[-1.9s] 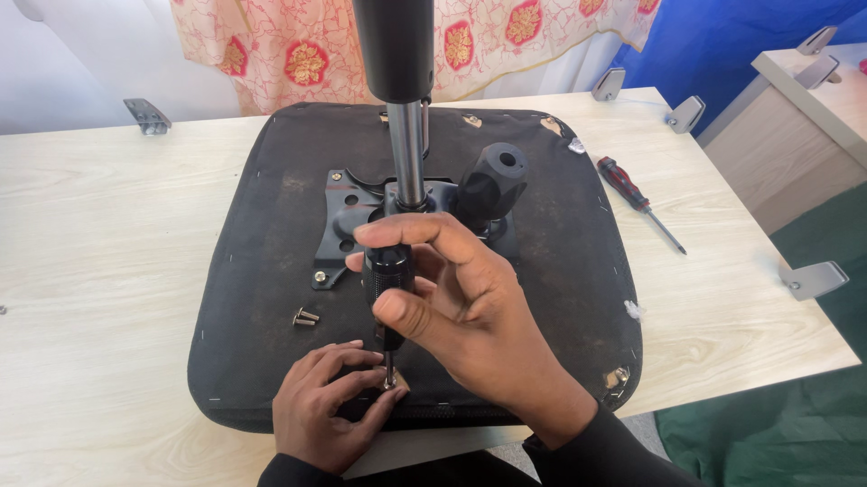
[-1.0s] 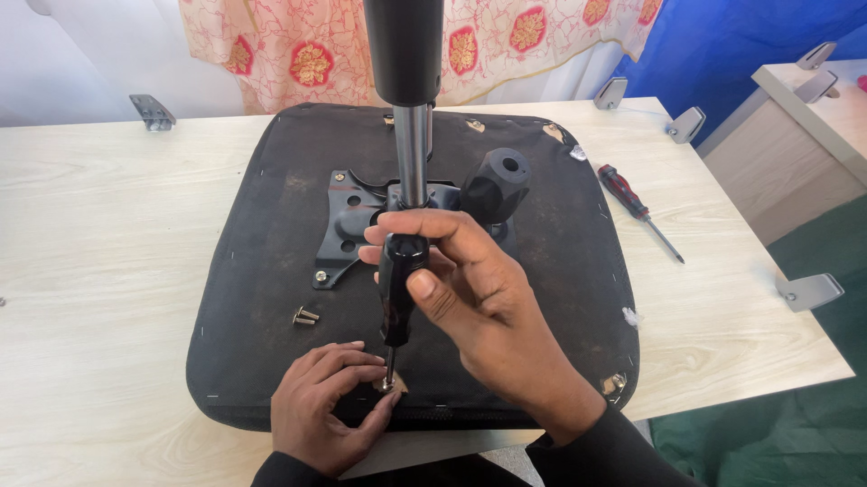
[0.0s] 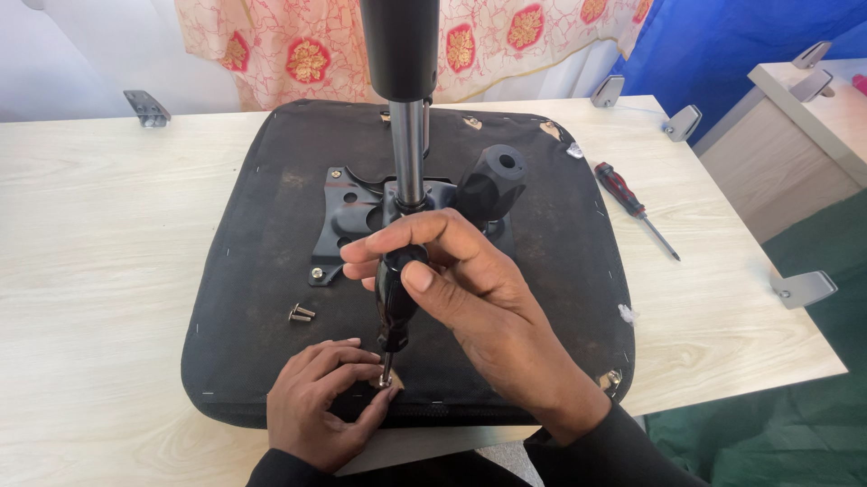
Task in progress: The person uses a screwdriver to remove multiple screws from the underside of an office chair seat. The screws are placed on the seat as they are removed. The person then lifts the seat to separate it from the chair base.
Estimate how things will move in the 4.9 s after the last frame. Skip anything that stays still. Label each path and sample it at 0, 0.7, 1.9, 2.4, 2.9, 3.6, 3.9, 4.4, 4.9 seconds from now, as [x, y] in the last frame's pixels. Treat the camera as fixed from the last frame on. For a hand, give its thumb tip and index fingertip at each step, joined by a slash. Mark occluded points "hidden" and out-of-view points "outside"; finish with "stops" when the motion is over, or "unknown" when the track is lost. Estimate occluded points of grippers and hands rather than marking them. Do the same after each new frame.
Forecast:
black-handled screwdriver: [396, 306] [389, 305] [402, 292] [384, 305] [385, 303] [496, 263] [555, 272] [554, 281] [535, 280]
silver screw: [383, 381] [385, 382] [386, 381] [387, 380] [388, 376] [379, 350] [395, 325] [431, 268] [431, 268]
left hand: [388, 389]/[377, 375] [390, 389]/[377, 374] [391, 388]/[380, 379] [385, 388]/[379, 378] [386, 387]/[381, 377] [381, 356]/[374, 350] [399, 334]/[390, 329] [408, 296]/[406, 273] [294, 324]/[291, 302]
right hand: [410, 269]/[380, 254] [402, 269]/[366, 254] [393, 299]/[390, 248] [370, 328]/[363, 272] [369, 326]/[362, 267] [564, 217]/[572, 186] [642, 239]/[654, 217] [641, 249]/[651, 231] [617, 246]/[631, 230]

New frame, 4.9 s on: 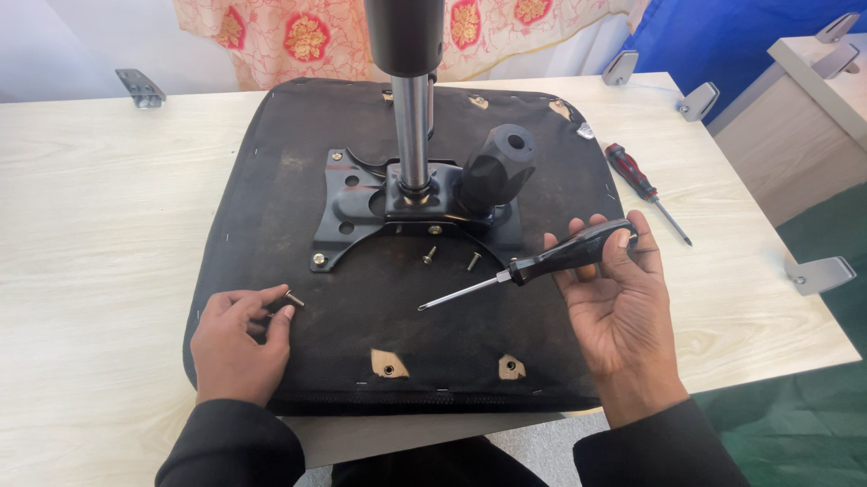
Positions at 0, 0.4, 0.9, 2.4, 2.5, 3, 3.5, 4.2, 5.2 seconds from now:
black-handled screwdriver: [534, 266] [529, 268] [528, 269] [535, 290] [531, 294] [522, 303] [582, 315] [617, 329] [639, 364]
silver screw: [294, 299] [305, 293] [320, 292] [320, 292] [326, 294] [390, 276] [414, 266] stops
silver screw: [275, 307] [276, 314] hidden [340, 306] [343, 305] [393, 284] [424, 289] stops
left hand: [289, 311]/[285, 289] [302, 309]/[294, 289] [312, 317]/[313, 296] [336, 306]/[319, 278] [340, 305]/[322, 275] [390, 293]/[381, 257] [401, 332]/[388, 293] [312, 298]/[283, 272] [365, 303]/[324, 262]
right hand: [618, 231]/[634, 214] [613, 230]/[627, 212] [615, 231]/[628, 210] [614, 256]/[625, 238] [609, 259]/[618, 241] [594, 269]/[600, 252] [669, 268]/[660, 250] [686, 240]/[676, 245] [628, 280]/[638, 299]

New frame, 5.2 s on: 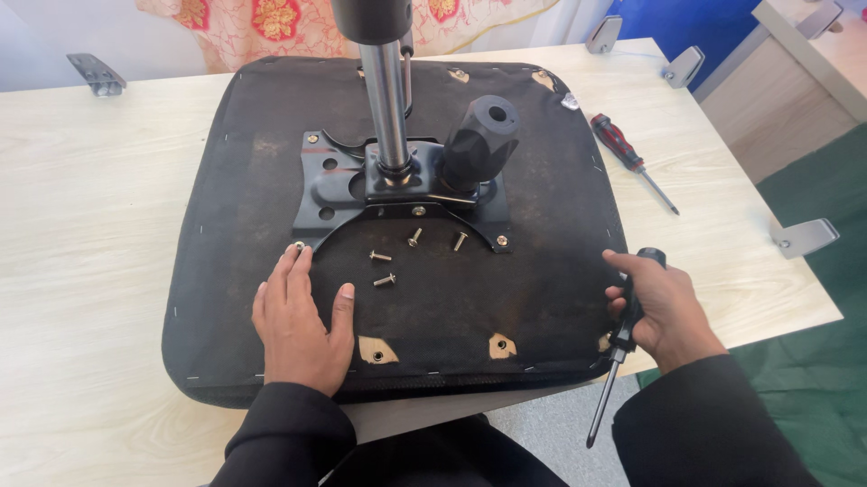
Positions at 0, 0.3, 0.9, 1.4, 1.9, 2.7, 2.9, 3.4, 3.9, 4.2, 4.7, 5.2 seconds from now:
black-handled screwdriver: [625, 338] [632, 330] [667, 354] [634, 382] [620, 425] [603, 304] [585, 294] [513, 210] [488, 182] stops
black office chair seat with gas lift: [397, 227] [397, 225] [402, 220] [378, 217] [380, 221] [364, 231] [370, 231] [377, 234] stops
left hand: [346, 290]/[302, 251] [350, 290]/[308, 250] [336, 264]/[311, 234] [389, 256]/[376, 242] [434, 270]/[397, 239] [447, 283]/[417, 247] [441, 281]/[414, 245] [443, 276]/[400, 238] [443, 273]/[402, 237] [443, 273]/[406, 236] [443, 271]/[406, 233] [441, 269]/[411, 228]
right hand: [612, 255]/[623, 273] [607, 252]/[618, 270] [616, 275]/[631, 293] [576, 324]/[569, 337] [539, 374]/[552, 365] [532, 252]/[533, 237] [510, 251]/[507, 222] [490, 227]/[500, 169] [475, 202]/[471, 162] [473, 198]/[475, 163] [465, 191]/[473, 168] [461, 191]/[470, 167]

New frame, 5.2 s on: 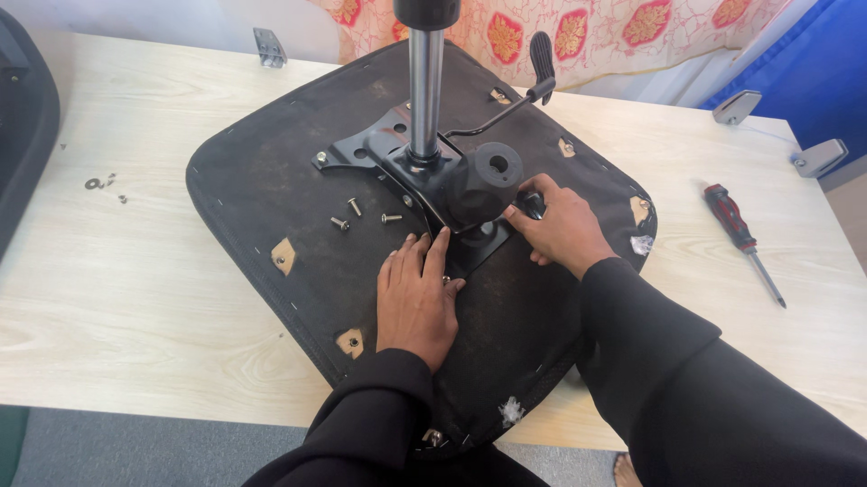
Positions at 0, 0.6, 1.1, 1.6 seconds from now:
left hand: [458, 280]/[441, 231] [457, 280]/[445, 230] [447, 284]/[442, 232] [436, 283]/[435, 227]

